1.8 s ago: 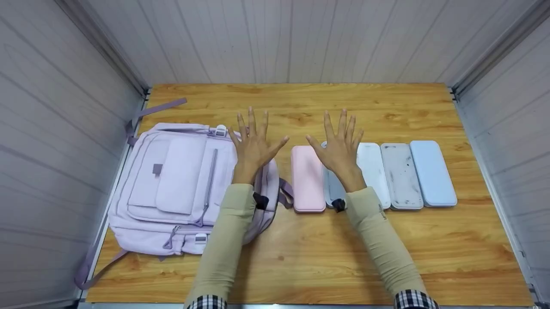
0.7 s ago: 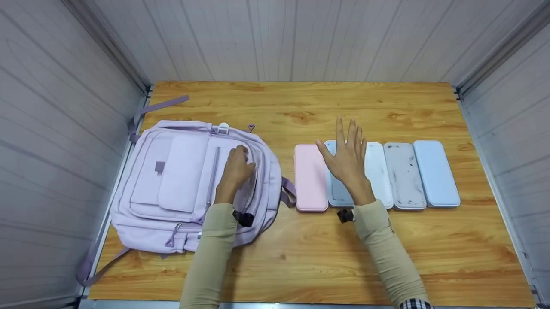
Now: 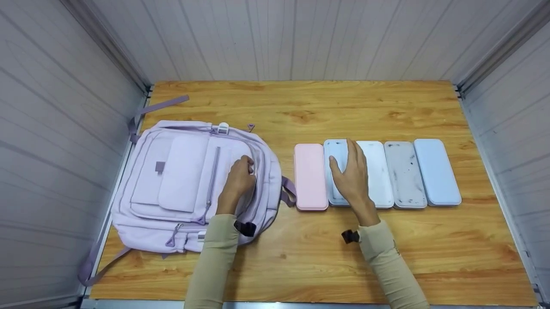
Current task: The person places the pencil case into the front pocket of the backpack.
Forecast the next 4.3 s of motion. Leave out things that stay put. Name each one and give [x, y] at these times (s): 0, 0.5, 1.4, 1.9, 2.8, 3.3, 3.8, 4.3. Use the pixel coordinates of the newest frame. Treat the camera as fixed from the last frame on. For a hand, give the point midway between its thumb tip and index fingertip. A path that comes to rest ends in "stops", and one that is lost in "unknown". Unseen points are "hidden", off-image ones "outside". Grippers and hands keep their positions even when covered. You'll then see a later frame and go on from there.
left hand: [248, 168] [246, 167] [217, 153] [202, 147] stops
right hand: [337, 146] [331, 164] [321, 186] [317, 199] [305, 195] stops

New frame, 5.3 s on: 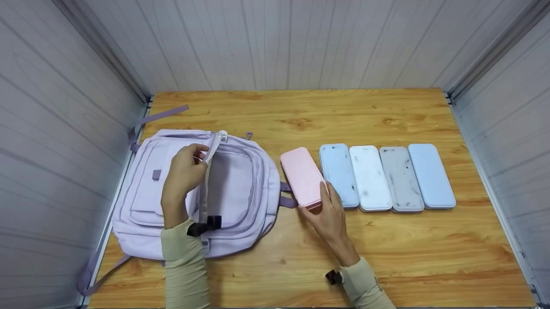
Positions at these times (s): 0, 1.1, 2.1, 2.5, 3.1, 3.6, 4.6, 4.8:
pink pencil case: [303, 178] [296, 172] [255, 184] [247, 180] [241, 174] [235, 172] [228, 175] [226, 175]
right hand: [309, 193] [306, 188] [269, 195] [267, 187] [266, 181] [260, 176] [251, 174] [250, 174]

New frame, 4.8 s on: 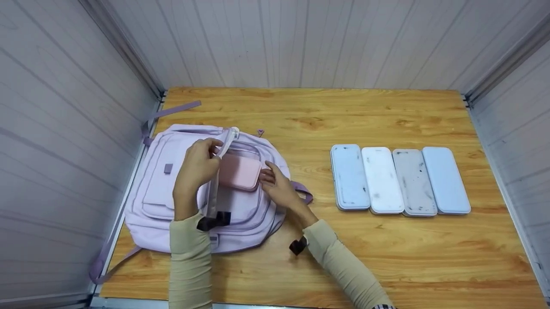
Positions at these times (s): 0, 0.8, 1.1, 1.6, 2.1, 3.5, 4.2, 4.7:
pink pencil case: [237, 172] [232, 170] [229, 170] stops
right hand: [261, 171] [253, 169] [247, 170] [240, 170] [247, 166] [316, 168] [352, 181] [359, 195]

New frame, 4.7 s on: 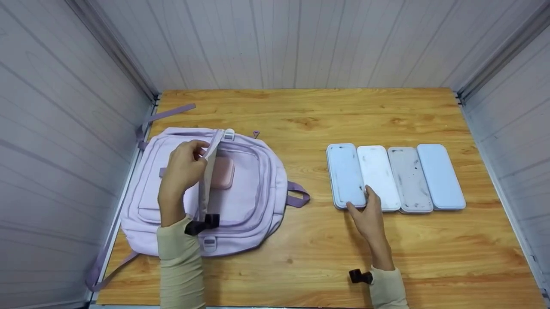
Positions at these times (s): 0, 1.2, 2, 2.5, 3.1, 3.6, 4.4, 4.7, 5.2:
scuffed light blue pencil case: [345, 176] [344, 174] [342, 169] [334, 165] [307, 172] [283, 185] [251, 213] [243, 209] [240, 208]
right hand: [356, 193] [343, 193] [349, 189] [344, 187] [322, 191] [305, 202] [274, 218] [265, 213] [266, 209]

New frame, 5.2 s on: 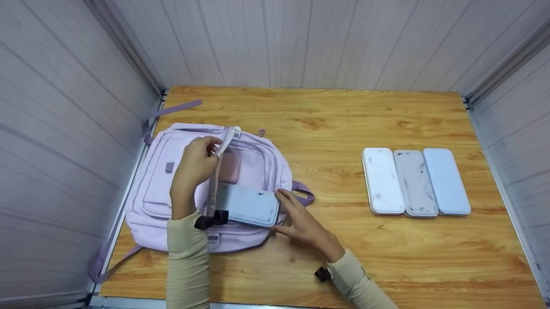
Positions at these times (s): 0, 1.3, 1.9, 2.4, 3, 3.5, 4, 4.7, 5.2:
scuffed light blue pencil case: [245, 205] [237, 198] [231, 196] [228, 195] stops
right hand: [270, 208] [261, 198] [250, 196] [244, 197] [237, 198] [234, 198] [259, 183] [304, 175] [344, 182]

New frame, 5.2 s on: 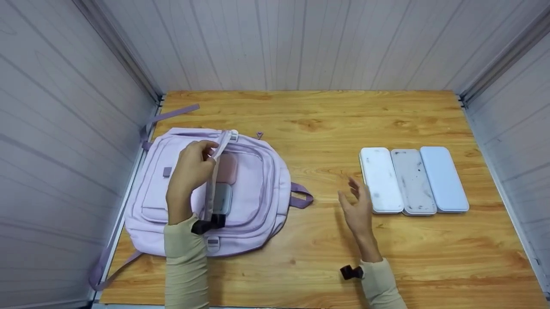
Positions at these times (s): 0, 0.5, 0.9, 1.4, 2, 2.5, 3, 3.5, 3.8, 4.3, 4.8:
white pencil case: [382, 180] [382, 180] [380, 179] [380, 179] [379, 178] [378, 171] [354, 164] [330, 164] [314, 167] [292, 172] [269, 178]
right hand: [342, 183] [373, 192] [384, 198] [382, 199] [382, 197] [383, 193] [366, 186] [347, 183] [334, 185] [314, 185] [293, 188]

